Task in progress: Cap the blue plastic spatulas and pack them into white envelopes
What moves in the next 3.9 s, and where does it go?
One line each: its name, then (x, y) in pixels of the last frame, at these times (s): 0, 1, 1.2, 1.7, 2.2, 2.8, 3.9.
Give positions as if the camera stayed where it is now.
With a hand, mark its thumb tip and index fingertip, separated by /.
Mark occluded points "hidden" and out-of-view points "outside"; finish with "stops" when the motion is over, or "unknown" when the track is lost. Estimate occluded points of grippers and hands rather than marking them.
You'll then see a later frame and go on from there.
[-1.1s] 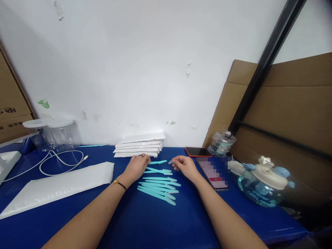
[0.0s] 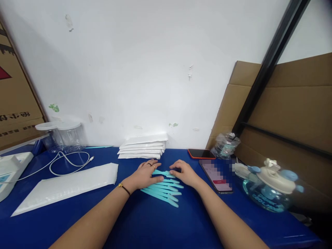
white padded envelope: (67, 186) (67, 186) (67, 186) (67, 186) (67, 186) (109, 168) (155, 195)
bunch of blue plastic spatulas: (163, 187) (170, 189) (170, 179) (167, 192) (209, 196) (224, 168) (171, 149)
left hand: (161, 179)/(162, 165) (171, 197)/(168, 190) (177, 182)/(174, 187) (179, 191)/(173, 201) (137, 227)/(144, 173) (118, 158)/(129, 140) (146, 202)/(159, 180)
right hand: (171, 172)/(170, 168) (175, 194)/(170, 188) (167, 187)/(166, 173) (156, 182)/(151, 163) (196, 186)/(194, 186) (212, 152)/(206, 157) (150, 164)/(151, 155)

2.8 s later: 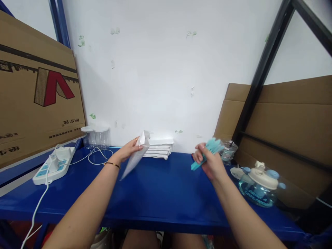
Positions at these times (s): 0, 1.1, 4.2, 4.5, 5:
white padded envelope: (136, 155) (165, 171) (185, 154) stops
white padded envelope: (160, 141) (160, 141) (154, 140) (154, 140) (165, 157)
bunch of blue plastic spatulas: (207, 154) (176, 141) hidden hidden hidden
left hand: (143, 148)/(148, 139) (159, 179)/(167, 169) (150, 167)/(156, 158) (162, 161)/(161, 157) (157, 157)/(155, 155)
right hand: (201, 145)/(198, 149) (164, 148)/(164, 145) (174, 146)/(169, 138) (172, 139)/(170, 139) (183, 156)/(181, 157)

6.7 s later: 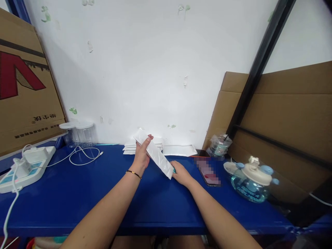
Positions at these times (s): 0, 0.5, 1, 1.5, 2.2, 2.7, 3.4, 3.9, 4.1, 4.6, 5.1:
white padded envelope: (155, 154) (154, 153) (122, 137) (109, 170) stops
bunch of blue plastic spatulas: (174, 170) (171, 169) (168, 167) (162, 175) (167, 169) stops
blue plastic spatula: hidden hidden hidden hidden hidden hidden hidden (168, 165) (161, 162) hidden hidden
blue plastic spatula: hidden hidden hidden hidden hidden hidden hidden hidden hidden (168, 172) (162, 161)
left hand: (150, 139)/(145, 133) (146, 138)/(147, 135) (129, 125)/(124, 114) (138, 177)/(139, 155) (159, 163)/(159, 164) (161, 165)/(161, 162) (159, 164)/(158, 161) (163, 166)/(162, 167) (158, 162)/(157, 162) (164, 171)/(162, 173) (158, 162)/(157, 162)
right hand: (168, 172)/(167, 166) (167, 171)/(164, 167) (170, 171)/(172, 170) (162, 186)/(163, 170) (168, 164)/(167, 164) (175, 164)/(176, 163) (176, 165)/(178, 165) (175, 166)/(177, 166) (178, 163)/(180, 164) (175, 174)/(176, 172) (178, 165)/(179, 162)

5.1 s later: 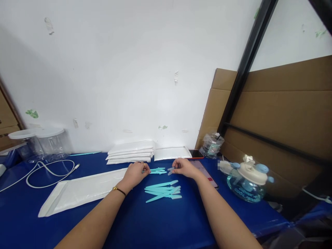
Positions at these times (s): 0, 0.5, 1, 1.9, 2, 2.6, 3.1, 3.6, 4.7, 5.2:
blue plastic spatula: hidden (158, 177) (151, 171) hidden hidden hidden hidden hidden hidden hidden
blue plastic spatula: hidden hidden hidden hidden hidden (161, 181) (158, 172) hidden hidden hidden
blue plastic spatula: hidden hidden hidden hidden hidden (164, 196) (164, 196) (164, 196) (161, 186) (152, 168)
left hand: (150, 170)/(149, 171) (157, 179)/(156, 180) (153, 172)/(149, 167) (153, 169)/(152, 171) (150, 168)/(150, 168) (156, 180)/(155, 183) (151, 172)/(149, 174) (160, 188)/(156, 186) (157, 185)/(156, 185) (148, 168)/(149, 167)
right hand: (172, 172)/(174, 168) (168, 180)/(170, 178) (174, 174)/(175, 174) (174, 172)/(176, 172) (175, 171)/(177, 170) (173, 182)/(173, 182) (169, 173)/(171, 175) (173, 194)/(173, 191) (172, 191)/(172, 187) (179, 166)/(176, 167)

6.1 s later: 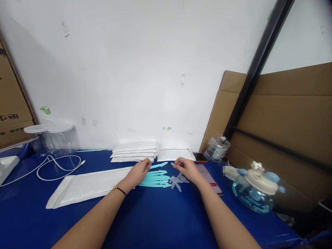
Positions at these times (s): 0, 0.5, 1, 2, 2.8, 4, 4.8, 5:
clear plastic cap: hidden hidden hidden (179, 170) (171, 165) hidden hidden hidden
clear plastic cap: hidden hidden hidden hidden hidden (179, 175) (171, 173) (171, 173)
left hand: (150, 165)/(151, 168) (154, 166)/(155, 174) (156, 169)/(157, 176) (148, 168)/(147, 170) (151, 168)/(150, 170) (150, 178)/(151, 179) (151, 176)/(153, 177) (152, 174)/(153, 176)
right hand: (175, 166)/(175, 167) (178, 160)/(176, 159) (171, 166)/(169, 165) (181, 171)/(182, 171) (172, 167)/(172, 165) (184, 177)/(181, 177) (175, 172)/(171, 174) (175, 172)/(172, 174)

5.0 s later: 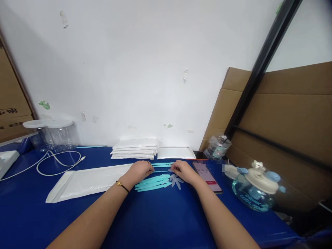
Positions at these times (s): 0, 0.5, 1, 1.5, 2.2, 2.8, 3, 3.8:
blue plastic spatula: hidden hidden (158, 177) (157, 175) (160, 165) stops
clear plastic cap: hidden hidden (189, 175) (183, 169) (171, 163) (174, 159) (176, 159) (171, 164)
right hand: (175, 170)/(172, 171) (171, 171)/(167, 172) (185, 169)/(182, 168) (184, 170)/(182, 169) (173, 163)/(174, 162) (177, 159)/(177, 159) (178, 160)/(179, 158) (173, 165)/(173, 163)

